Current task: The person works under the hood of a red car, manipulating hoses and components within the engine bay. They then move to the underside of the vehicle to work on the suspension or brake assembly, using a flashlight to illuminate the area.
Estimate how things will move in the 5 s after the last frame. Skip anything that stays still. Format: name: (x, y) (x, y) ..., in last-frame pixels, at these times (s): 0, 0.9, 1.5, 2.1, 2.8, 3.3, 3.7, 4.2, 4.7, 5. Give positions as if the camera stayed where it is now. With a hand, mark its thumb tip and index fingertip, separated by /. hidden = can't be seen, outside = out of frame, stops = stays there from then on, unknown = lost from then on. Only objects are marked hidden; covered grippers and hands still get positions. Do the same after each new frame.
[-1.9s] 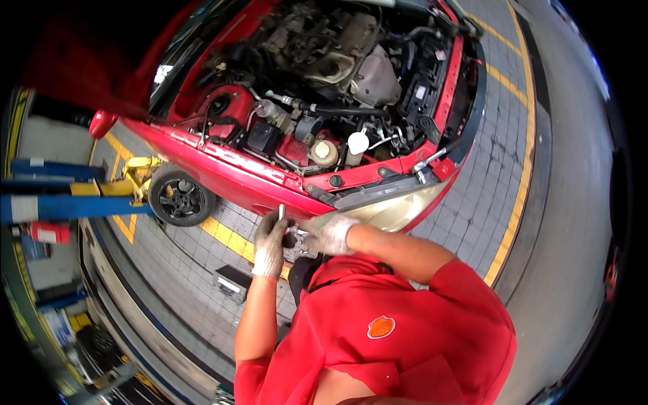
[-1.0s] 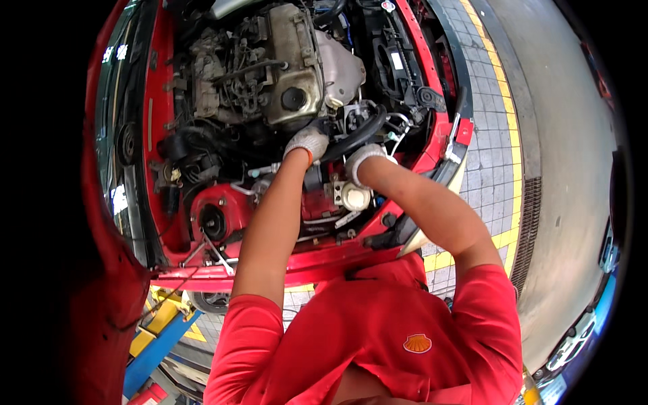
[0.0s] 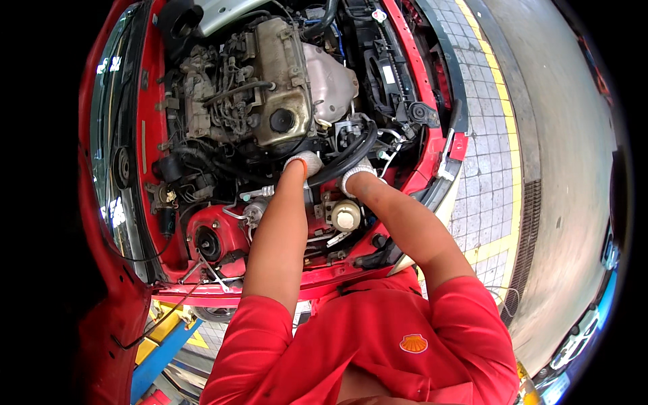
thin silver metal tool: hidden hidden hidden (364, 218) (333, 176) (316, 154) (313, 152) stops
small chrome socket: hidden hidden hidden hidden (434, 110) (384, 76) stops
left hand: (323, 169)/(317, 169) (325, 170)/(329, 166) (324, 166)/(332, 158) (365, 224)/(370, 219) (326, 171)/(327, 168) (318, 158)/(315, 156) (314, 158)/(310, 158) (313, 157)/(318, 156) (307, 159)/(312, 160) (312, 157)/(316, 160)
right hand: (332, 167)/(336, 163) (345, 148)/(346, 141) (344, 154)/(341, 149) (373, 250)/(378, 236) (437, 120)/(436, 109) (390, 81)/(388, 72) stops

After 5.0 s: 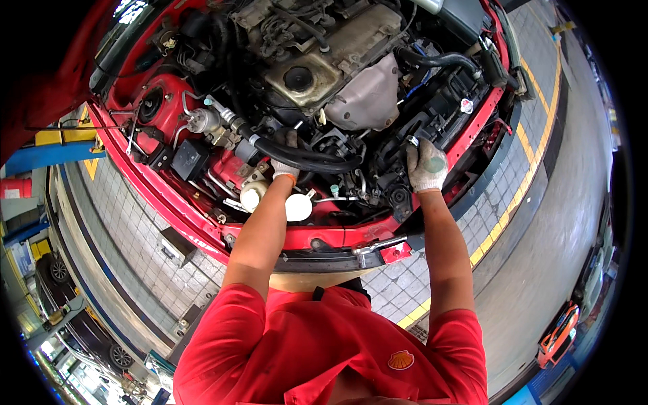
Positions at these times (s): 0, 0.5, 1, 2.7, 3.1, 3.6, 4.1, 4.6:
left hand: (293, 130)/(293, 135) (284, 129)/(293, 131) (293, 129)/(294, 130) (290, 130)/(291, 133) (292, 131)/(292, 134) (293, 136)/(291, 132) (277, 128)/(277, 130) (293, 135)/(282, 130)

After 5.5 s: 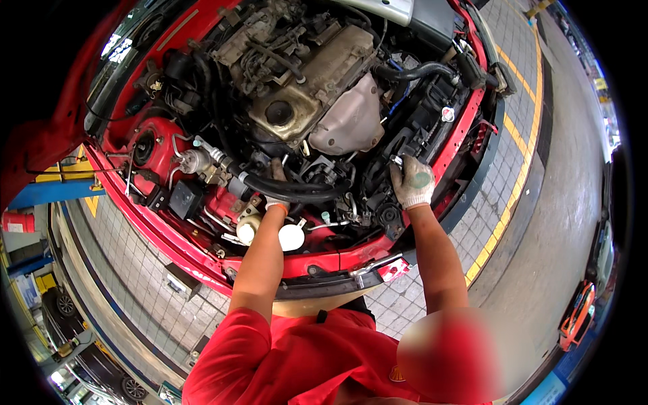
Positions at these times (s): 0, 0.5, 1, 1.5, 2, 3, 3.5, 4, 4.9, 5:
small chrome socket: (397, 160) (399, 160) (402, 160) (404, 162) (406, 161) (406, 162) (407, 162) (394, 156) (357, 304) (339, 306)
left hand: (279, 161)/(283, 163) (279, 158)/(294, 168) (281, 155)/(294, 170) (288, 154)/(297, 165) (291, 159)/(294, 165) (292, 152)/(297, 158) (292, 153)/(298, 161) (269, 171)/(273, 173) (119, 82)/(113, 88) (122, 83)/(118, 90)

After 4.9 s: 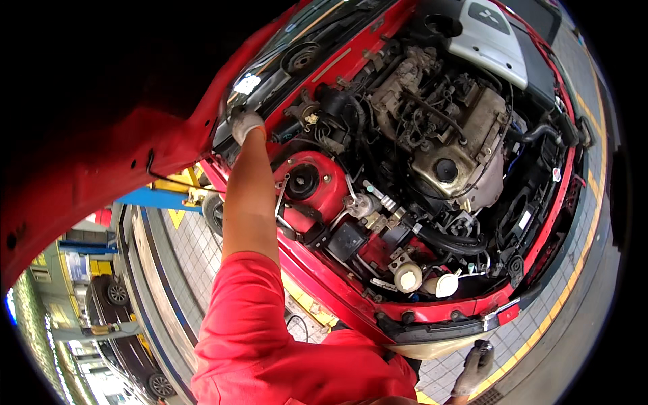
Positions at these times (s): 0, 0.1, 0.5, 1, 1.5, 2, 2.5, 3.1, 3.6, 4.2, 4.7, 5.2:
small chrome socket: (482, 344) (469, 347) (441, 316) (428, 332) hidden hidden hidden hidden hidden hidden hidden hidden
left hand: (252, 106)/(241, 110) (253, 108)/(245, 115) (304, 144)/(299, 139) (413, 326)/(419, 311) (428, 360)/(433, 348) (432, 363)/(439, 352) (406, 218)/(408, 206) (395, 186)/(390, 184) (401, 187)/(397, 181) (397, 186)/(393, 181) (400, 183)/(396, 180) (394, 185)/(392, 182)
right hand: (479, 347)/(480, 340) (465, 351)/(465, 346) (437, 325)/(435, 318) (433, 336)/(421, 337) (431, 361)/(410, 370) (433, 351)/(422, 358) (410, 241)/(413, 227) (410, 212)/(409, 206) (415, 213)/(417, 214) (418, 207)/(422, 204) (407, 206)/(408, 208) (399, 194)/(401, 193)

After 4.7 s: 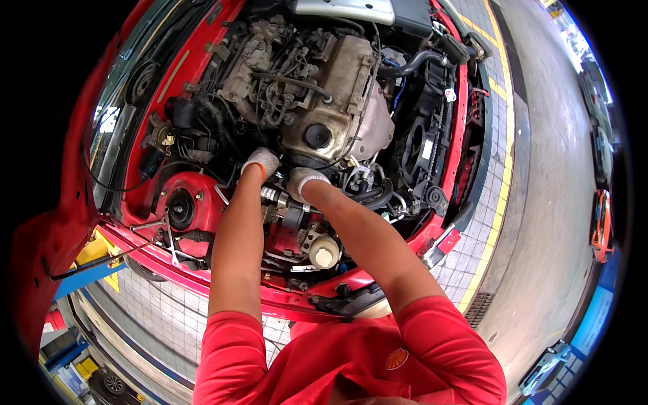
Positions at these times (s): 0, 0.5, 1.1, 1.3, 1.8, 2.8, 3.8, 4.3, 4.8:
small chrome socket: hidden hidden hidden hidden hidden hidden (260, 180) (358, 161) (428, 150)
left hand: (276, 163)/(272, 162) (272, 167)/(270, 164) (276, 167)/(270, 162) (274, 168)/(267, 161) (275, 162)/(272, 161) (275, 160)/(271, 158) (259, 166)/(256, 163) (265, 175)/(257, 166) (255, 170)/(251, 167)
right hand: (289, 185)/(294, 185) (277, 176)/(280, 173) (299, 191)/(302, 191) (289, 182)/(297, 182) (293, 184)/(301, 185) (300, 187)/(303, 186) (266, 189)/(271, 181) (375, 198)/(380, 192) (430, 158)/(434, 153)

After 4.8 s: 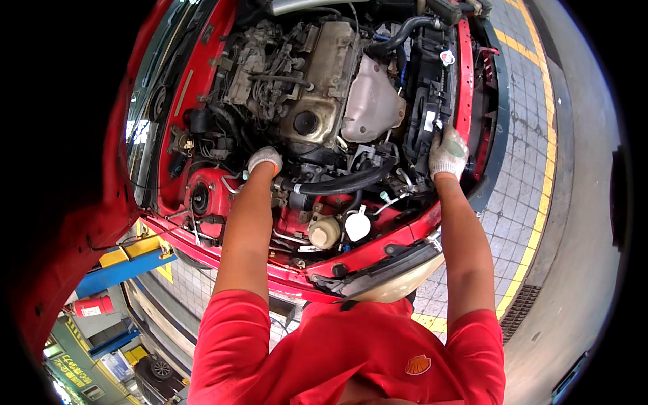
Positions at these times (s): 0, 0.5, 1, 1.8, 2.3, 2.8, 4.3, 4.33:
thin silver metal tool: (277, 149) (285, 145) (292, 146) (291, 146) (293, 146) (290, 146) stops
left hand: (275, 158)/(273, 156) (284, 156)/(280, 152) (297, 154)/(293, 154) (291, 158)/(290, 153) stops

